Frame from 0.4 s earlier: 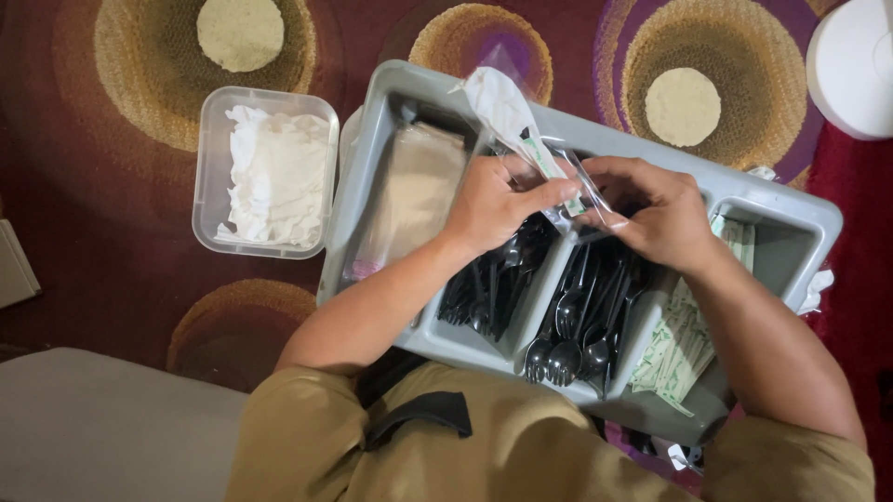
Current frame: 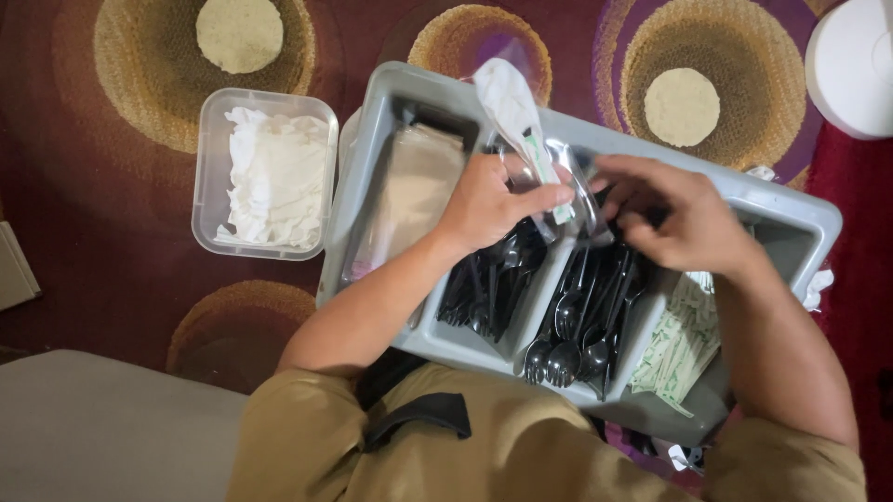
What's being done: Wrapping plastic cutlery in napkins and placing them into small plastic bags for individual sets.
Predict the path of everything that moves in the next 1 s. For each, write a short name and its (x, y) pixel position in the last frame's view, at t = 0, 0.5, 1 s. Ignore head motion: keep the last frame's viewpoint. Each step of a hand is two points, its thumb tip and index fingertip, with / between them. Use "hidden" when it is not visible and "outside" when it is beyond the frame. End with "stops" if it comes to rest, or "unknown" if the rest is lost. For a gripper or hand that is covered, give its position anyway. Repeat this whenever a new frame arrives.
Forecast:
clear plastic bag with napkin-wrapped cutlery: (529, 139) (586, 224) (588, 217)
left hand: (569, 195)/(569, 186) (571, 275)/(590, 257) (566, 268)/(588, 252)
right hand: (627, 219)/(602, 163) (652, 154)/(637, 169) (668, 150)/(648, 141)

